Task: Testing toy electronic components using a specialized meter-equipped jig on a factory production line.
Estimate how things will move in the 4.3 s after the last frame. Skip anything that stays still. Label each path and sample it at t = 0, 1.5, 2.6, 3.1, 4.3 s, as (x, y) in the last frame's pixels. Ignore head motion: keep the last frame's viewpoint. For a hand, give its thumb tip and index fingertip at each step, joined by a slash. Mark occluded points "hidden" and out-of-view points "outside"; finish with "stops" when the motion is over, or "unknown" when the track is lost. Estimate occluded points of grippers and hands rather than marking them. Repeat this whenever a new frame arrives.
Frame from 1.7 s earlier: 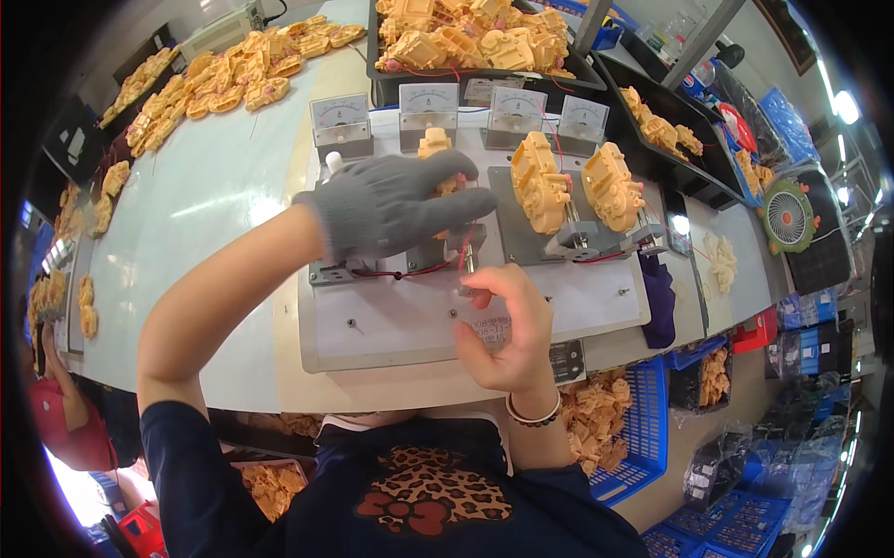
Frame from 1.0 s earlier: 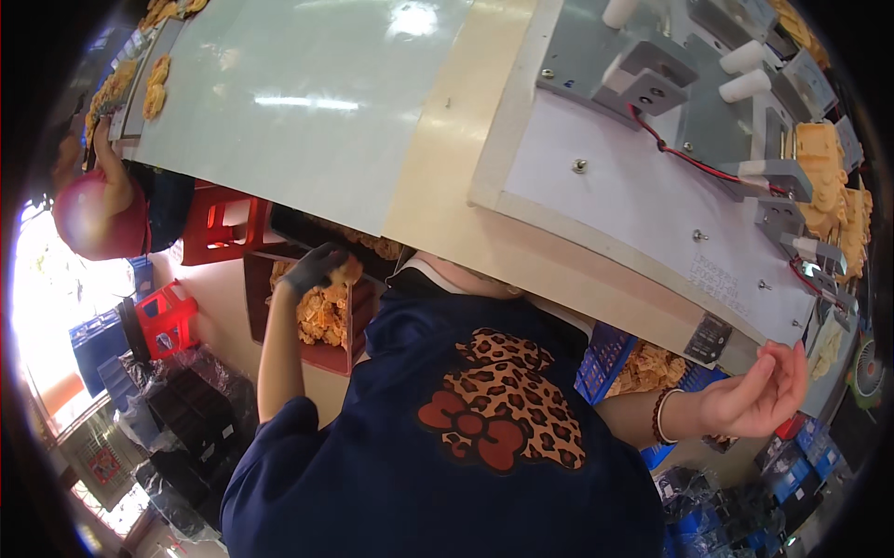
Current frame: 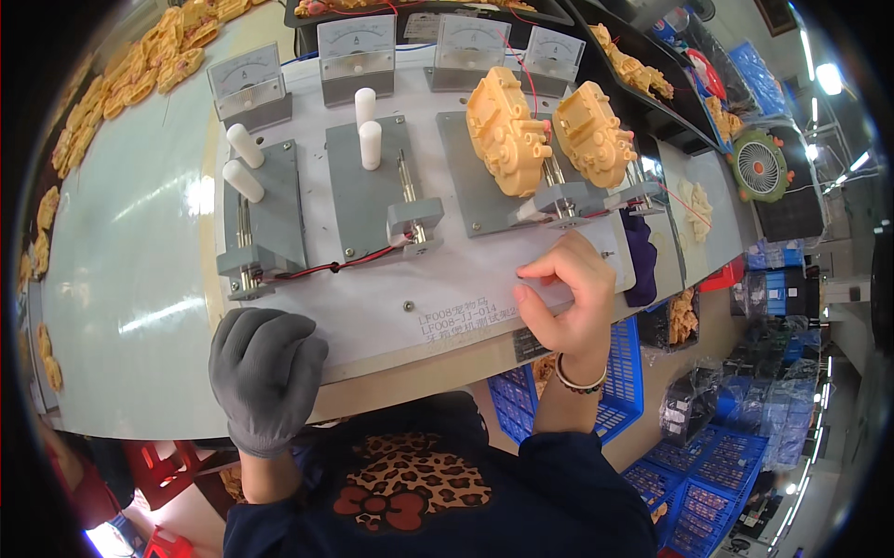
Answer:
left hand: (310, 342)/(299, 330) (298, 347)/(285, 321) outside (307, 358)/(307, 344) (298, 346)/(292, 330)
right hand: (524, 285)/(536, 278) (529, 276)/(533, 268) (540, 272)/(567, 226) (597, 250)/(606, 251) (603, 250)/(607, 244)

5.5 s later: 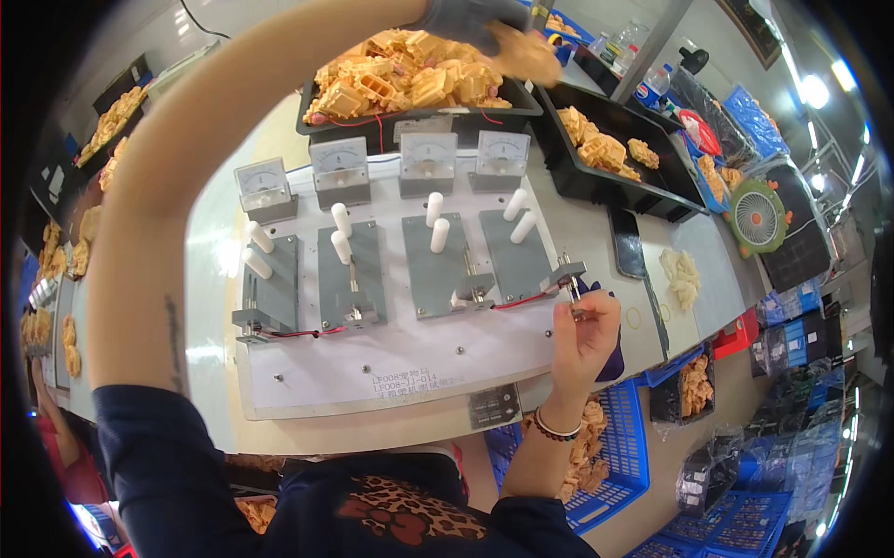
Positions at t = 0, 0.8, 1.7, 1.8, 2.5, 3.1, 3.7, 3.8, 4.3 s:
peach plastic toy gearbox: hidden hidden (186, 349) (184, 351) (233, 255) (255, 265) stops
peach plastic toy gearbox: hidden hidden hidden hidden hidden hidden (200, 152) (200, 160) (193, 228)
metal contact plunger: (253, 336) (253, 336) (260, 336) (260, 337) (260, 363) (256, 340) stops
metal contact plunger: (580, 310) (562, 287) stops
left hand: (499, 54)/(510, 26) (248, 144)/(232, 121) (192, 384)/(161, 351) (191, 391)/(159, 356) (234, 260)/(248, 226) (216, 156)/(200, 142) (210, 164)/(196, 147) (207, 169)/(193, 155) (201, 239)/(192, 213)
right hand: (556, 305)/(576, 307) (490, 401)/(506, 391) (282, 385)/(279, 325) (279, 384)/(276, 323) (291, 399)/(266, 357) (309, 403)/(309, 384) (306, 407)/(297, 382) (305, 407)/(294, 382) (384, 383)/(377, 363)

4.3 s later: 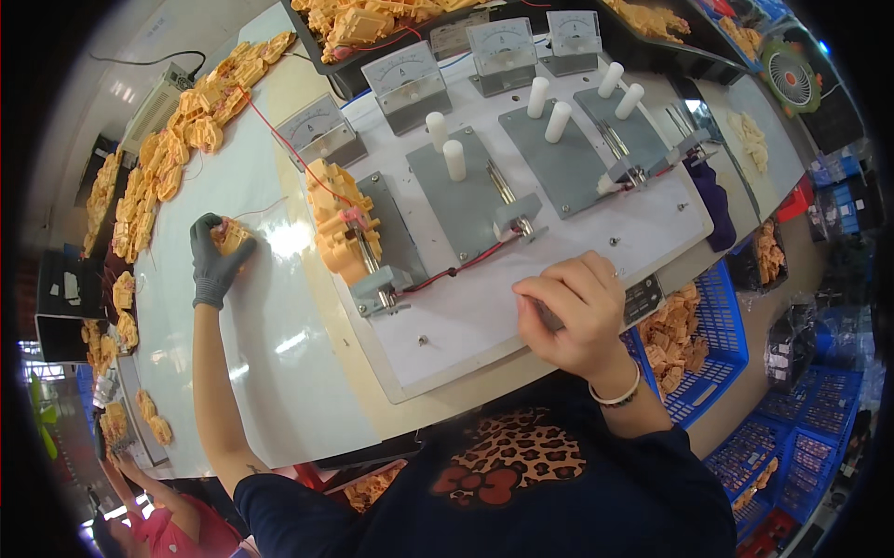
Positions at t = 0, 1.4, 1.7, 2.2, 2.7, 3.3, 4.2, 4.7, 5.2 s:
peach plastic toy gearbox: (230, 234) (212, 287) (217, 271) (245, 193) (433, 128) (415, 102) (469, 179) (464, 165) (464, 165)
peach plastic toy gearbox: hidden (197, 166) (197, 166) (197, 166) (197, 166) (197, 166) (197, 166) (197, 166) (201, 184)
metal contact plunger: (527, 233) (527, 233) (527, 233) (527, 233) (527, 233) (538, 270) (542, 269) (527, 241) (527, 241)
left hand: (244, 241)/(222, 222) (111, 309)/(197, 222) (115, 287)/(205, 214) (136, 184)/(236, 117) (479, 122)/(418, 74) (444, 64)/(379, 59) (525, 146)/(469, 149) (197, 160)/(182, 159) (214, 204)/(213, 204)
right hand: (533, 305)/(522, 284) (686, 203)/(681, 186) (684, 199)/(679, 186) (695, 220)/(696, 200) (517, 284)/(527, 221) (532, 299)/(532, 257) (543, 299)/(540, 249) (563, 287)/(579, 246) (553, 287)/(560, 262)

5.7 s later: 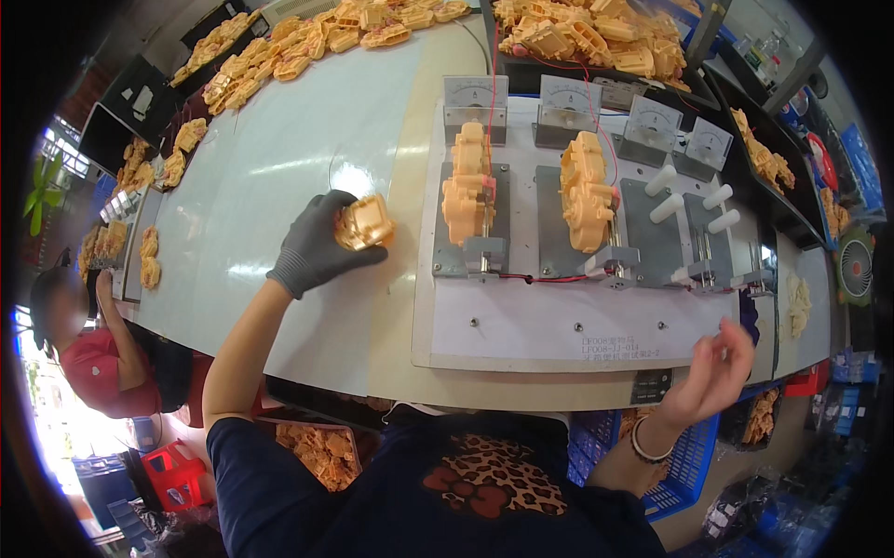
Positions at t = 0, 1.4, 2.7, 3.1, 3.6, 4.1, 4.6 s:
peach plastic toy gearbox: (363, 223) (679, 234) (670, 207) stops
peach plastic toy gearbox: hidden hidden (237, 98) (237, 98) (237, 98) (236, 135) (303, 251)
left hand: (372, 247)/(354, 199) (691, 211)/(672, 168) (230, 140)/(230, 142) (239, 140)/(232, 137) (248, 136)/(241, 131) (262, 177)/(260, 162) (332, 258)/(301, 224)
right hand: (695, 340)/(724, 315) (702, 310)/(742, 278) (570, 399)/(593, 381) (573, 399)/(593, 389) (575, 399)/(594, 389) (573, 400)/(592, 389) (672, 414)/(685, 399)

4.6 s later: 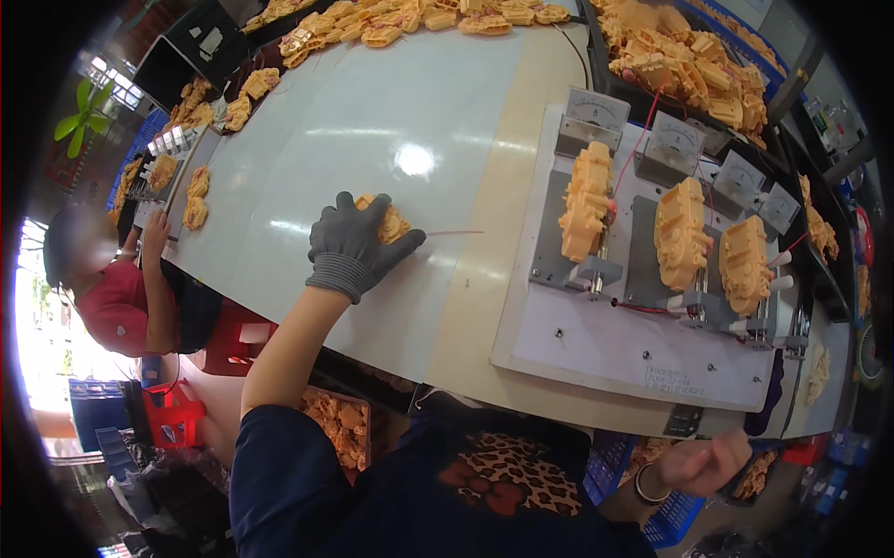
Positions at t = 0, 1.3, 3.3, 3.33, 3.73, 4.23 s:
peach plastic toy gearbox: (384, 220) (388, 170) (786, 287) stops
left hand: (412, 234)/(384, 192) (330, 165)/(376, 132) (540, 322)/(539, 301) (542, 322)/(541, 301) (643, 350)/(643, 336) (541, 328)/(540, 311)
right hand: (705, 454)/(718, 443) (778, 376)/(792, 364) (755, 380)/(760, 376) (755, 379)/(760, 375) (726, 375)/(744, 374) (778, 375)/(775, 377)

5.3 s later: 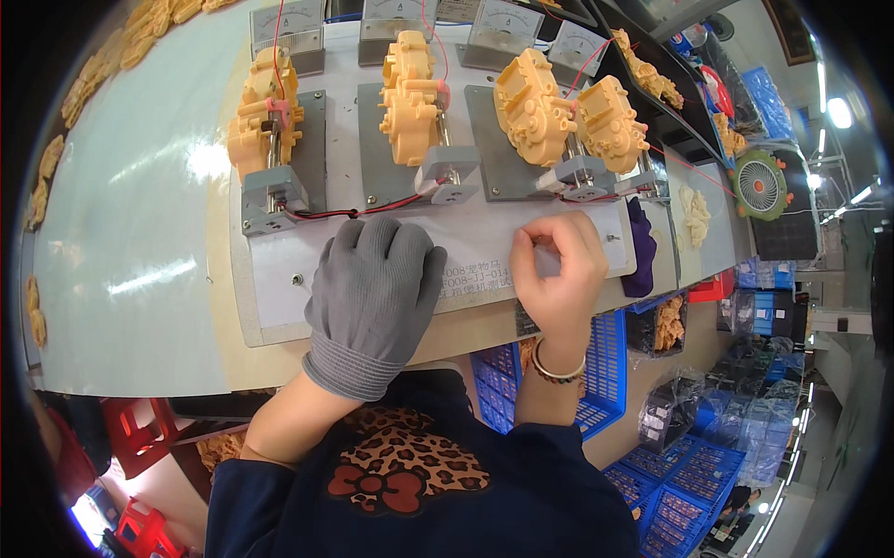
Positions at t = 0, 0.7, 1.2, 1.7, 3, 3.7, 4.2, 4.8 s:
left hand: (422, 259)/(413, 247) (282, 291)/(274, 279) (290, 284)/(288, 272) (315, 261)/(302, 253) (280, 277)/(279, 260) (294, 286)/(287, 270) (425, 259)/(410, 245) (318, 275)/(301, 273)
right hand: (527, 239)/(539, 234) (629, 237)/(631, 231) (616, 237)/(615, 233) (615, 232)/(622, 230) (624, 248)/(637, 244) (631, 240)/(642, 228) (618, 236)/(620, 229) (552, 253)/(565, 240)

